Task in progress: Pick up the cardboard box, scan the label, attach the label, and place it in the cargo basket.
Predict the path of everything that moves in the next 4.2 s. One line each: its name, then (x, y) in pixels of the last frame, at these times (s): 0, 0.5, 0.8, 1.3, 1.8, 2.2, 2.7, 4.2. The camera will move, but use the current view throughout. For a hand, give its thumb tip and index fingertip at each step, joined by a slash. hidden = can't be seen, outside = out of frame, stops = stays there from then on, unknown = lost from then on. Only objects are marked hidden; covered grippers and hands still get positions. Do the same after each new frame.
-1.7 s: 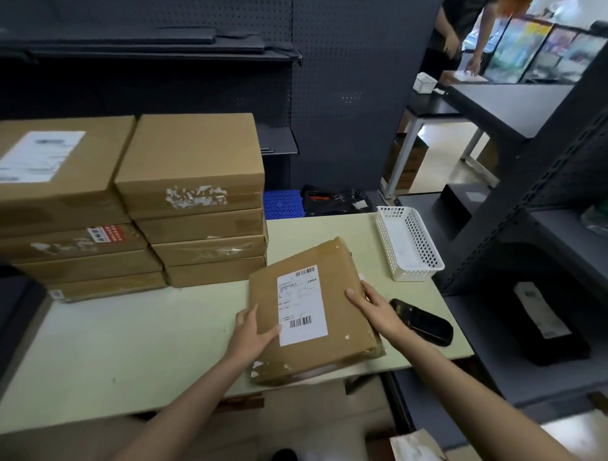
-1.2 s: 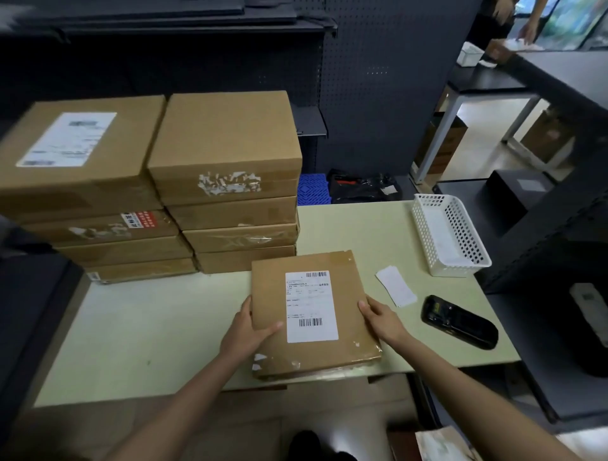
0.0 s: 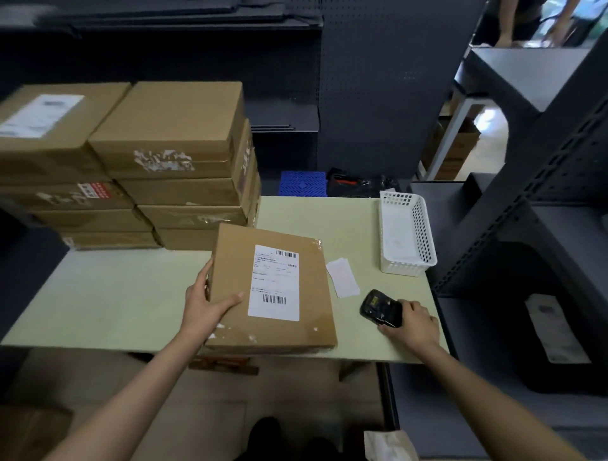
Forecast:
cardboard box with shipping label: (271, 290) (253, 275) (238, 269) (235, 268) (222, 269) (231, 284) (262, 294) (268, 289)
black handheld scanner: (394, 315) (377, 303) (337, 294) (318, 326) (289, 340) (314, 324) (357, 311) (346, 306)
left hand: (245, 297)/(216, 260) (229, 291)/(191, 249) (220, 287)/(183, 238) (226, 281)/(196, 228) (217, 281)/(185, 229) (215, 287)/(184, 245) (236, 300)/(214, 268) (241, 291)/(210, 276)
right hand: (379, 325)/(397, 304) (359, 308)/(380, 301) (318, 291)/(342, 289) (298, 319)/(326, 317) (275, 330)/(305, 329) (306, 323)/(338, 301) (351, 320)/(377, 301) (356, 272)/(357, 279)

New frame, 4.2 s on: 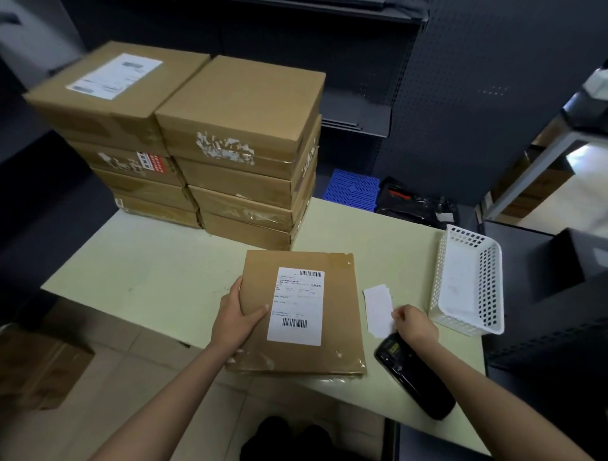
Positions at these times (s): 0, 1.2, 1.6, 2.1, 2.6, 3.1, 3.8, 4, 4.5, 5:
cardboard box with shipping label: (300, 313) (290, 322) stops
small white sticker label: (379, 310) (343, 280) (323, 279) (317, 291) (304, 283) (303, 291) (309, 295) (312, 302) (315, 292) (320, 291)
left hand: (271, 306)/(242, 278) (325, 275)/(327, 279) (308, 268)/(307, 277) (305, 277)/(301, 285) (302, 265)/(297, 270) (301, 271)/(296, 275) (302, 275)/(300, 273) (316, 292)/(314, 295) (317, 295)/(313, 284) (314, 295)/(312, 297)
right hand: (398, 312)/(398, 319) (345, 293)/(344, 306) (333, 289)/(330, 294) (339, 274)/(338, 274) (326, 288)/(325, 293) (330, 293)/(325, 296) (330, 296)/(324, 300) (318, 294)/(316, 301) (318, 290)/(315, 296) (316, 291)/(314, 295)

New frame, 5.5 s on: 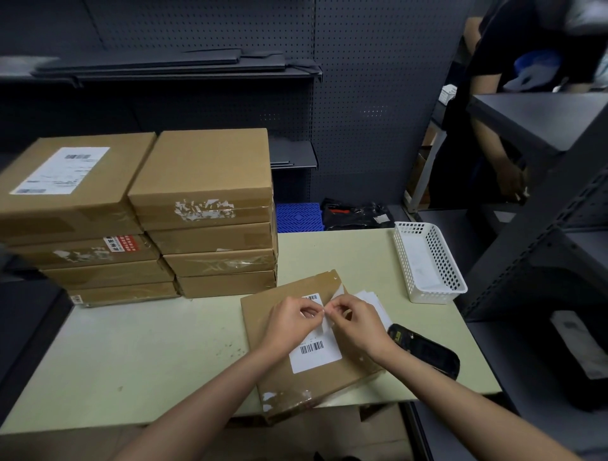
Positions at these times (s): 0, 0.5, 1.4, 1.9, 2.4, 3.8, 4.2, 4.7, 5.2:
small white sticker label: (330, 304) (328, 303) (330, 307) (330, 307) (318, 305) (341, 283) (347, 281) (347, 270) (327, 277)
translucent label backing paper: hidden hidden hidden hidden (321, 277) (427, 284) (430, 272) (421, 272) (426, 271)
left hand: (321, 313)/(325, 313) (322, 313)/(324, 312) (323, 312)/(326, 315) (325, 308)/(327, 308) (306, 304)/(311, 306) (321, 277)/(320, 281) (328, 271)/(328, 277) (326, 274)/(328, 274) (307, 281)/(308, 279)
right hand: (326, 310)/(326, 311) (324, 309)/(324, 312) (326, 307)/(325, 310) (328, 303)/(326, 307) (337, 304)/(335, 306) (440, 272)/(439, 282) (442, 255)/(444, 262) (415, 261)/(412, 264) (342, 280)/(345, 283)

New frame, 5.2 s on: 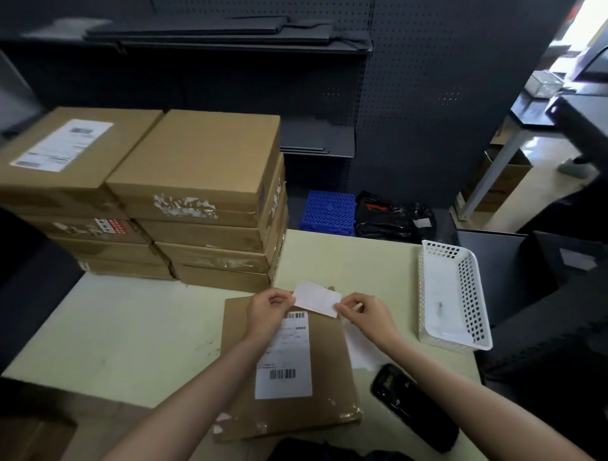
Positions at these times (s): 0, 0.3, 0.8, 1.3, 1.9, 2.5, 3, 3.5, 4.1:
cardboard box with shipping label: (285, 366) (285, 366) (285, 366) (285, 366) (285, 366) (285, 366) (288, 360) (285, 368) (191, 372)
small white sticker label: (317, 298) (306, 294) (296, 298) (295, 299) (296, 300) (296, 302) (296, 302) (293, 310) (192, 298)
left hand: (293, 299)/(293, 298) (283, 296)/(281, 296) (276, 301)/(271, 304) (276, 303)/(264, 303) (276, 300)/(280, 289) (272, 301)/(272, 293) (239, 332)/(230, 314) (224, 370)/(220, 359) (103, 405)/(96, 390)
right hand: (334, 305)/(337, 309) (328, 296)/(329, 302) (321, 302)/(323, 307) (314, 304)/(323, 307) (317, 308)/(317, 294) (321, 311)/(322, 296) (338, 327)/(342, 316) (346, 348)/(340, 343) (264, 325)/(264, 318)

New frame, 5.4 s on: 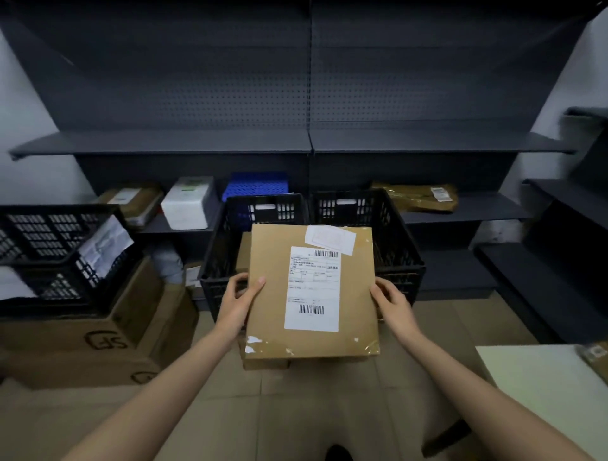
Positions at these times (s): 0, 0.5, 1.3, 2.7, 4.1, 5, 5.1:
cardboard box with shipping label: (312, 291) (290, 225) (257, 212) (260, 227) (282, 206) hidden hidden
small white sticker label: (330, 239) (298, 190) (267, 193) (268, 213) hidden hidden hidden
left hand: (262, 277)/(254, 274) (247, 224)/(242, 224) (231, 212)/(224, 209) (244, 231)/(237, 225) (420, 241)/(425, 234) outside outside
right hand: (370, 284)/(368, 279) (331, 220)/(331, 218) (289, 217)/(294, 215) (284, 231)/(290, 224) (448, 256)/(454, 250) outside outside

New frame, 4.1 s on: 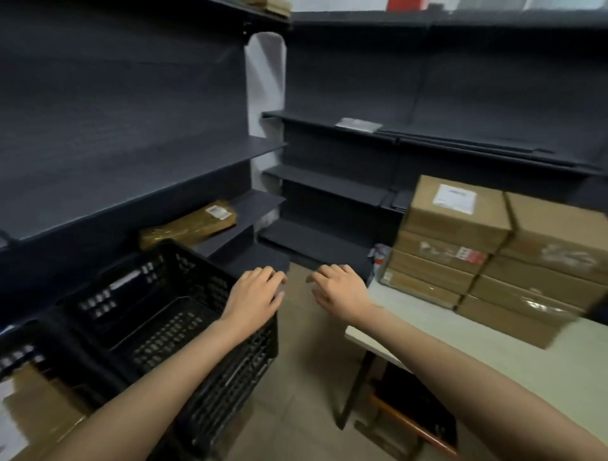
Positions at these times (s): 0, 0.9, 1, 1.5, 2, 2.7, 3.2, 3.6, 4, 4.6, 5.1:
plain cardboard box with torn sticker residue: (556, 236) (556, 236) (556, 236) (556, 236) (556, 236) (557, 236) (582, 231) (590, 277) (566, 339) (569, 375) (547, 379)
left hand: (283, 295)/(282, 285) (508, 270)/(511, 259) (523, 255)/(527, 244) (548, 227)/(547, 216) (545, 209)/(529, 201) (540, 216)/(524, 203) (551, 220)/(538, 199) (541, 259)/(522, 236) (521, 317)/(504, 291) (541, 356)/(517, 324) (522, 358)/(496, 337)
right hand: (315, 292)/(312, 282) (551, 290)/(547, 283) (565, 279)/(562, 269) (601, 251)/(599, 241) outside outside outside outside outside outside outside

